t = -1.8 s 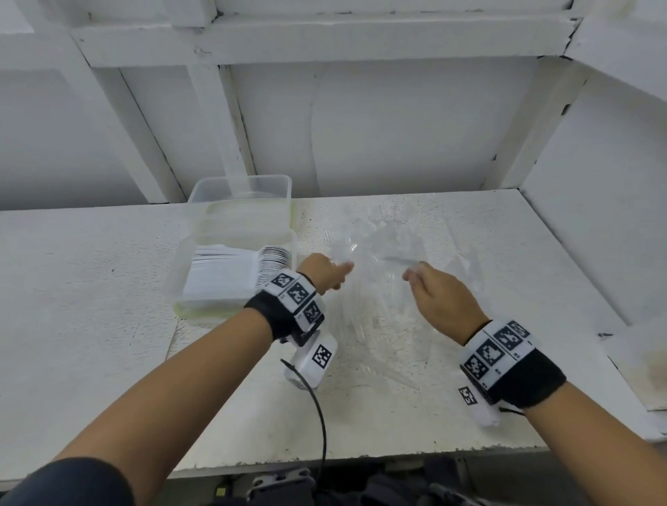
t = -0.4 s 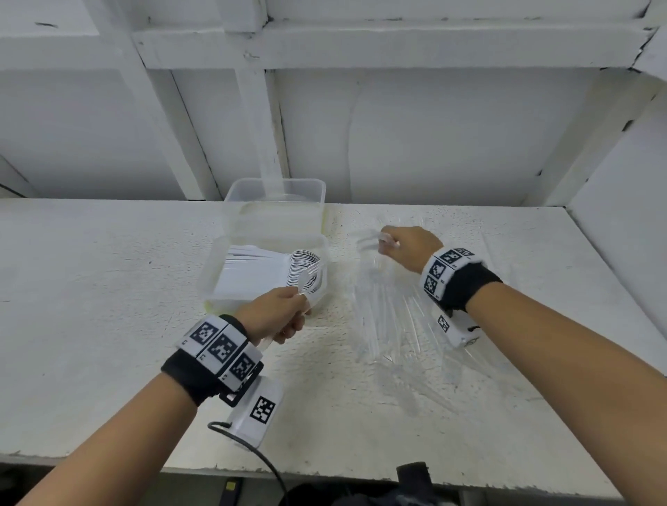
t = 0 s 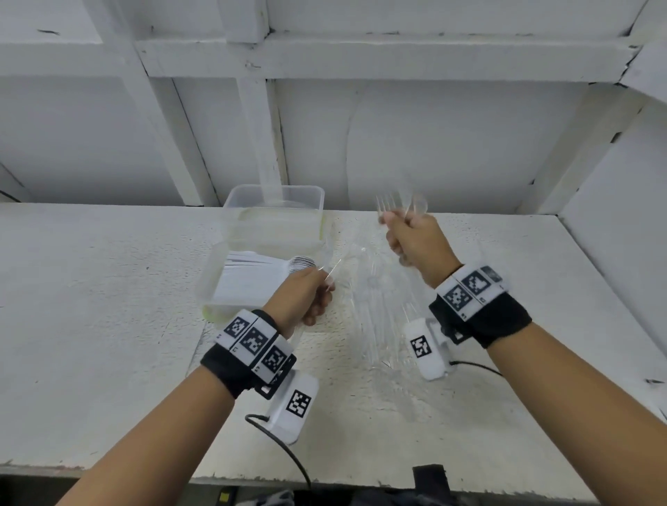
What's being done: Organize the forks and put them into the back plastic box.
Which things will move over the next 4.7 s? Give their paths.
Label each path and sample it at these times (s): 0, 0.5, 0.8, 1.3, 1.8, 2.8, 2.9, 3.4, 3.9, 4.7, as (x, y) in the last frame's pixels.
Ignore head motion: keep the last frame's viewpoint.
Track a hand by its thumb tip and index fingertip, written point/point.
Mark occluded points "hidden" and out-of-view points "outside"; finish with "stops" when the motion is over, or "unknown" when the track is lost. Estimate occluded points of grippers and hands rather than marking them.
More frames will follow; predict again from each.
bunch of clear plastic forks: (401, 214) (397, 228) (395, 230) (363, 260) (347, 276) (352, 299) (347, 295) (348, 291) (345, 304) (349, 294)
left hand: (327, 279)/(332, 287) (344, 272)/(351, 283) (328, 272)/(335, 282) (333, 274)/(343, 293) (341, 273)/(358, 301) (356, 275)/(371, 299) (352, 275)/(362, 297) (353, 272)/(362, 281) (349, 276)/(356, 284) (355, 279)/(364, 282)
right hand: (386, 214)/(378, 222) (376, 234)/(374, 242) (373, 226)/(363, 232) (350, 254)/(343, 259) (344, 251)/(341, 246) (348, 257)/(334, 265) (357, 248)/(356, 256) (364, 259)/(360, 259) (380, 245)/(374, 247) (375, 256)/(352, 263)

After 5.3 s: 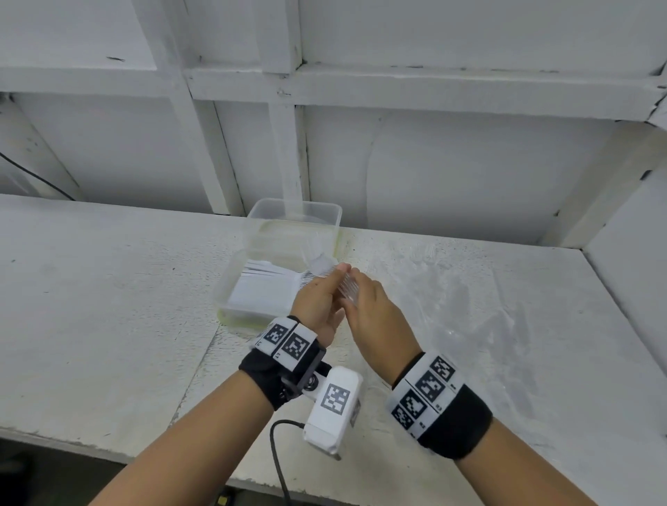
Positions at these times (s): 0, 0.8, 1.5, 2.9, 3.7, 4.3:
bunch of clear plastic forks: (333, 273) (289, 208) (276, 235) (276, 235) hidden hidden
left hand: (346, 265)/(354, 268) (240, 206)/(238, 215) (248, 227)/(249, 233) (248, 227)/(249, 233) (364, 280)/(365, 284) (366, 330)/(362, 339)
right hand: (342, 293)/(350, 262) (307, 211)/(307, 205) (294, 240)/(295, 237) (291, 237)/(308, 244) (386, 289)/(380, 291) (406, 333)/(404, 341)

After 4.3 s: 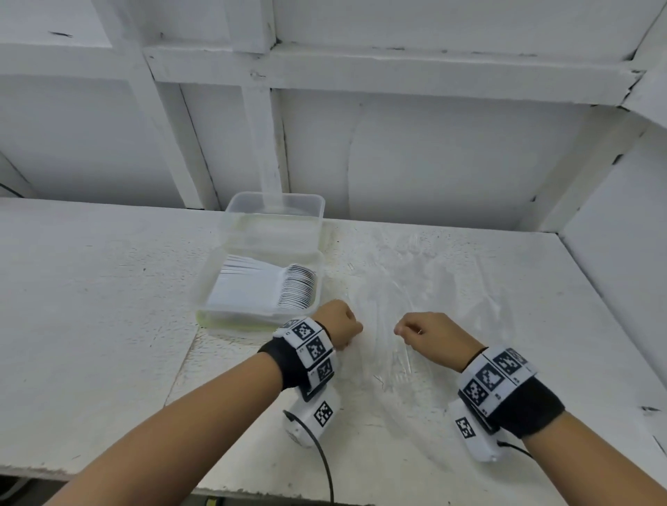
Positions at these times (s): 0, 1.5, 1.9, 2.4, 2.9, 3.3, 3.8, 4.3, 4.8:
bunch of clear plastic forks: hidden hidden hidden (417, 306) (445, 312) (406, 292) (355, 270) (394, 261) (419, 258)
left hand: (356, 324)/(352, 334) (372, 331)/(357, 332) (341, 318)/(339, 331) (364, 320)/(350, 334) (372, 331)/(358, 333) (327, 347)/(330, 353) (313, 345)/(318, 359) (343, 308)/(351, 318) (341, 308)/(351, 320)
right hand: (397, 326)/(395, 334) (435, 321)/(428, 333) (411, 337)/(386, 334) (410, 310)/(410, 313) (445, 293)/(435, 301) (397, 283)/(397, 293) (354, 285)/(363, 287) (387, 256)/(380, 271) (396, 261)/(397, 271)

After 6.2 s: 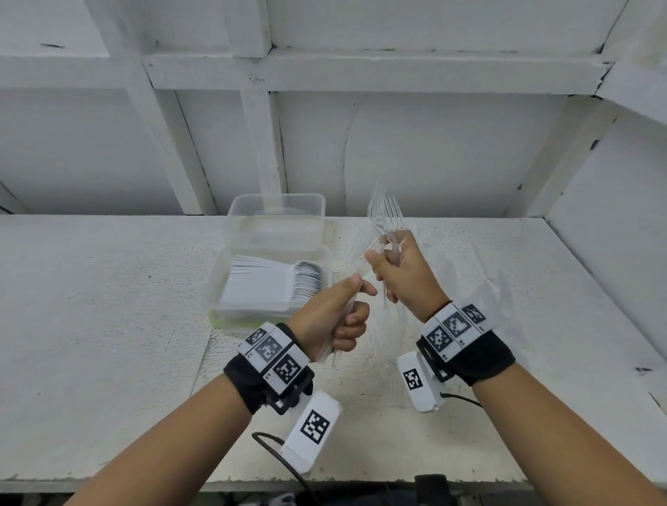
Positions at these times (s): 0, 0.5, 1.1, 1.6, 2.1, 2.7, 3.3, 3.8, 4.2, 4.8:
bunch of clear plastic forks: (388, 235) (385, 251) (360, 278) (354, 289) (356, 292) (354, 284) (356, 294) (352, 290) (342, 295) (347, 294)
left hand: (358, 269)/(371, 292) (352, 265)/(366, 282) (363, 277)/(373, 282) (365, 279)/(379, 287) (369, 281)/(375, 283) (365, 275)/(373, 276) (366, 283)/(378, 286) (366, 291)/(371, 299) (353, 292)/(359, 298) (354, 281)/(374, 287)
right hand: (368, 247)/(380, 240) (371, 265)/(378, 267) (370, 277)/(369, 270) (366, 284)/(362, 288) (373, 283)/(376, 283) (379, 281)/(378, 282) (372, 281)/(365, 285) (382, 280)/(382, 291) (420, 265)/(419, 257) (357, 284)/(351, 281)

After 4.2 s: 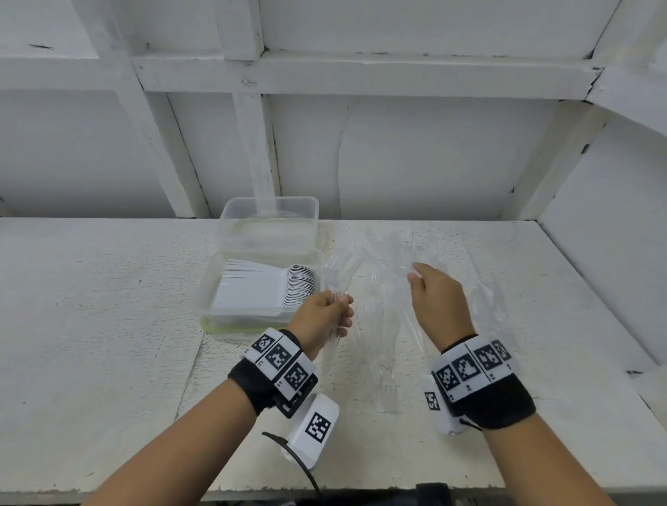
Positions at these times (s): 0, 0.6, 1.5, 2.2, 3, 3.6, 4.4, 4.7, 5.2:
bunch of clear plastic forks: (335, 300) (340, 299) (338, 294) (328, 288) (298, 258) (301, 265) (267, 207) (249, 188) (258, 215)
left hand: (346, 296)/(352, 303) (347, 286)/(367, 292) (351, 284)/(358, 289) (337, 277)/(343, 281) (283, 221)/(293, 234) (286, 227)/(291, 243) (254, 175)/(262, 192) (237, 160)/(253, 182) (218, 214)/(214, 227)
right hand: (412, 269)/(412, 262) (350, 289)/(344, 286) (368, 283)/(363, 269) (343, 292)/(351, 273) (318, 272)/(310, 258) (325, 272)/(308, 257) (291, 214)/(288, 218) (269, 197)/(269, 188) (276, 215)/(277, 211)

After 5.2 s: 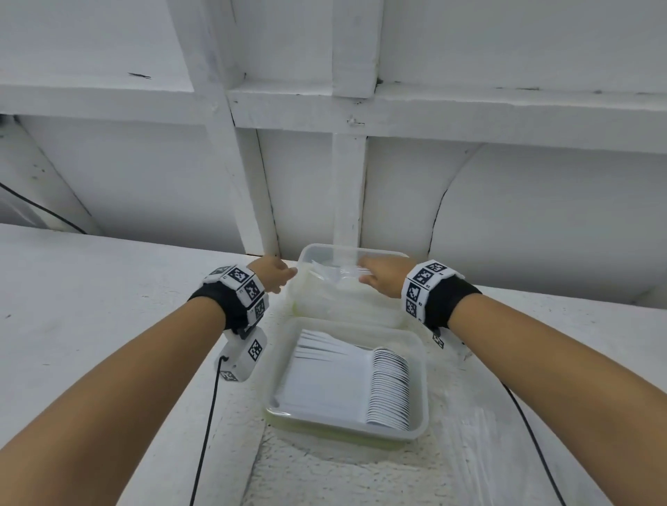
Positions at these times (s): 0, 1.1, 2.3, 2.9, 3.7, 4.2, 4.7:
bunch of clear plastic forks: (339, 272) (326, 296) hidden hidden hidden hidden hidden
clear plastic fork: hidden hidden hidden (460, 425) (457, 420) (455, 417) (466, 408)
left hand: (294, 268)/(287, 278) (297, 279)/(294, 286) (493, 473)/(479, 435) (457, 435)/(464, 446) (504, 457)/(495, 471) (463, 439)/(468, 457) (478, 438)/(459, 428)
right hand: (361, 275)/(360, 266) (351, 281)/(343, 279) (550, 498)/(529, 474) (480, 419)/(494, 430) (616, 479)/(604, 481) (481, 431)/(510, 455) (560, 428)/(561, 439)

